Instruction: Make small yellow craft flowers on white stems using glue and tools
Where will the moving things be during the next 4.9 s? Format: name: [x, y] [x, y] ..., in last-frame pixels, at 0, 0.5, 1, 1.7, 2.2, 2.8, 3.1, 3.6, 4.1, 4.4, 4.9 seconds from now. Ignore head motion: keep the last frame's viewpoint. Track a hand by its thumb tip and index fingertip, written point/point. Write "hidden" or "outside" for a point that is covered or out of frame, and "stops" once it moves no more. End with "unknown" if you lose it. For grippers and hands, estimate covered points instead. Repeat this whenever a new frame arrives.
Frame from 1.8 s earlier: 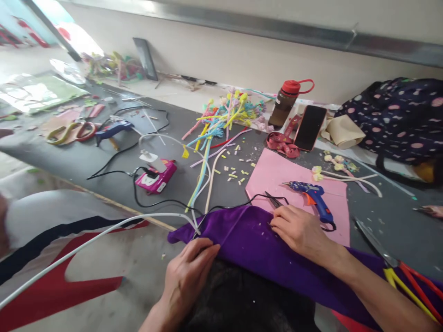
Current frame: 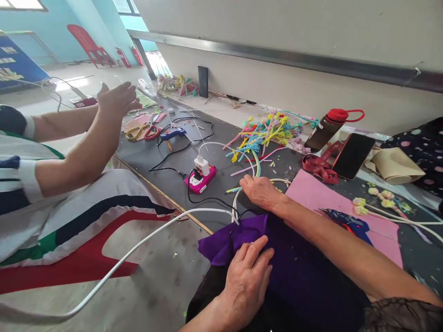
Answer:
purple cloth: [308, 277] [307, 278] [308, 280] [305, 277] [304, 273] [293, 273] [293, 274] [292, 274] [290, 271] [285, 268] [286, 277]
cream pipe cleaner: [253, 187] [247, 194] [248, 193] [249, 193] [248, 193] [261, 179] [262, 187] [262, 190] [263, 186] [265, 183] [268, 183]
black glue gun cord: [235, 224] [235, 224] [233, 229] [236, 208] [226, 200] [250, 183] [246, 191] [240, 195] [246, 192] [247, 189] [261, 189]
pale yellow pipe cleaner: [257, 172] [255, 176] [251, 181] [252, 179] [255, 176] [263, 165] [265, 168] [260, 178] [269, 172] stops
left hand: [266, 266]/[276, 253] [270, 267]/[276, 255] [274, 268]/[278, 257] [264, 261]/[270, 251] [263, 263]/[270, 252] [253, 207]/[259, 198] [235, 200]/[241, 194] [234, 190]/[235, 190] [207, 225]/[207, 213] [197, 208]/[200, 199] [226, 211]/[225, 201]
right hand: [248, 186]/[245, 187] [252, 201]/[241, 196] [239, 218]/[235, 218] [237, 212]/[235, 203] [237, 200]/[235, 201] [248, 180]/[247, 179] [245, 191]/[244, 189] [243, 200]/[240, 200] [251, 188]/[248, 188] [254, 184]/[251, 184] [261, 191]/[248, 182]

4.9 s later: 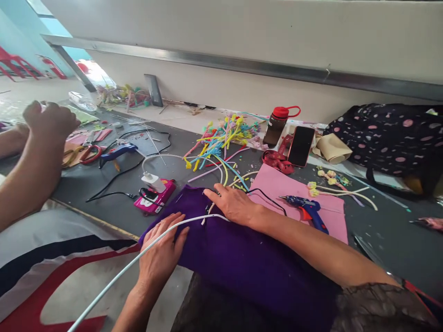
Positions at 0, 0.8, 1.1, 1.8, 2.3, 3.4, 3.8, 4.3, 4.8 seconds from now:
purple cloth: [267, 275] [260, 283] [255, 275] [248, 270] stops
cream pipe cleaner: [224, 190] [217, 195] stops
black glue gun cord: [218, 197] [226, 198] [226, 198] [239, 195] [227, 190] [235, 195] [232, 196] [235, 195] [230, 195]
left hand: [187, 230]/[186, 218] [236, 277]/[245, 268] [249, 242]/[257, 232] [241, 202]/[242, 190] [230, 190]/[225, 183] [292, 209]/[286, 221] [291, 208]/[287, 220] [290, 199]/[286, 212] [279, 185]/[278, 199]
right hand: [220, 199]/[207, 192] [234, 239]/[224, 223] [262, 243]/[250, 225] [256, 251]/[247, 232] [256, 248]/[248, 230] [255, 252]/[244, 234] stops

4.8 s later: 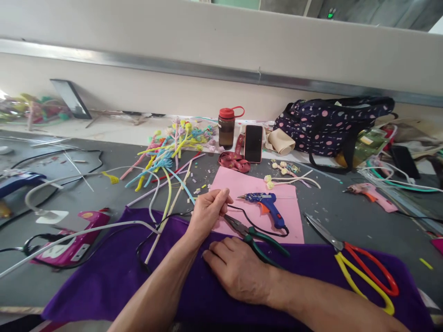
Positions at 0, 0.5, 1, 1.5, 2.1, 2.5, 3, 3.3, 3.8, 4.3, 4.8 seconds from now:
left hand: [228, 191]/[231, 204] [245, 208]/[247, 222] [246, 213]/[249, 226] unknown
right hand: [214, 271]/[204, 256] [214, 272]/[200, 257] [216, 274]/[202, 262] [214, 206]/[210, 206] [178, 200]/[171, 203] [196, 190]/[196, 192] [203, 182]/[202, 185] [212, 185]/[212, 189] [210, 191]/[211, 194] [199, 193]/[191, 193] [203, 196]/[201, 198]

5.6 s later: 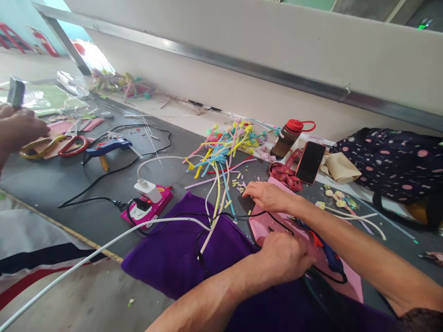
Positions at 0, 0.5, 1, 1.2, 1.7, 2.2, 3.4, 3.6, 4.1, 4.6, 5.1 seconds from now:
cream pipe cleaner: [220, 211] [220, 211] [220, 211] [220, 211] [220, 211] [220, 211] [220, 211] [220, 211] [220, 211] [237, 187] [267, 145]
right hand: [256, 199]/[246, 202] [255, 194]/[244, 196] [264, 184]/[262, 181] [258, 185]/[258, 182] [238, 187]/[234, 183] [231, 198]/[229, 199] [244, 185]/[240, 188] [236, 182]/[234, 185] [227, 174]/[227, 177] unknown

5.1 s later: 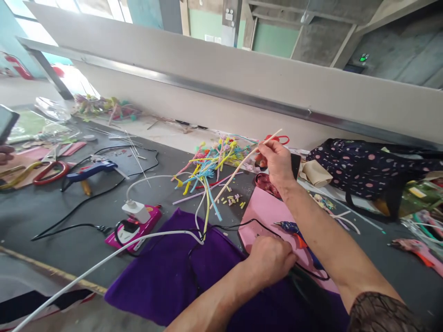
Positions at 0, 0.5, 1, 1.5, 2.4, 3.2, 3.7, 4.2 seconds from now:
cream pipe cleaner: [244, 161] [245, 165] [284, 275] [283, 269] [270, 259] [275, 248] [272, 246] [269, 249]
left hand: [293, 257]/[286, 258] [291, 250]/[286, 257] [294, 229]/[297, 245] [298, 234]/[294, 244] [295, 231]/[285, 238] [286, 223]/[279, 225] [288, 223]/[284, 225] [292, 229]/[286, 225]
right hand: [261, 144]/[262, 146] [286, 149]/[286, 151] [299, 229]/[299, 233] [298, 229]/[295, 229] [298, 237]/[295, 236] [293, 231]/[290, 237] [298, 228]/[289, 229] [290, 228]/[282, 225]

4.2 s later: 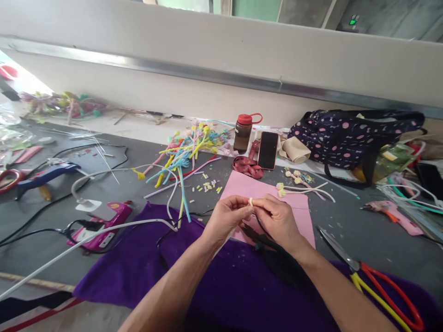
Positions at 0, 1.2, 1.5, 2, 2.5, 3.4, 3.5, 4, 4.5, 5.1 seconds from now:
cream pipe cleaner: [232, 231] [235, 224] [239, 222] [245, 217] [241, 221] [244, 222] [243, 222] [242, 221] [242, 219] [239, 217]
left hand: [255, 208]/[253, 205] [253, 203]/[251, 214] [255, 206]/[251, 215] [255, 210]/[251, 213] [253, 207]/[253, 214] [257, 213]/[254, 213] [257, 213]/[253, 214] [256, 210]/[252, 213] [256, 207]/[251, 217] [251, 202]/[248, 208]
right hand: [256, 207]/[248, 205] [252, 209]/[249, 208] [253, 211]/[251, 213] [256, 208]/[257, 209] [255, 208]/[255, 207] [259, 206]/[260, 205] [256, 208]/[257, 208] [252, 212]/[253, 209] [250, 216]/[248, 208] [251, 211]/[249, 212]

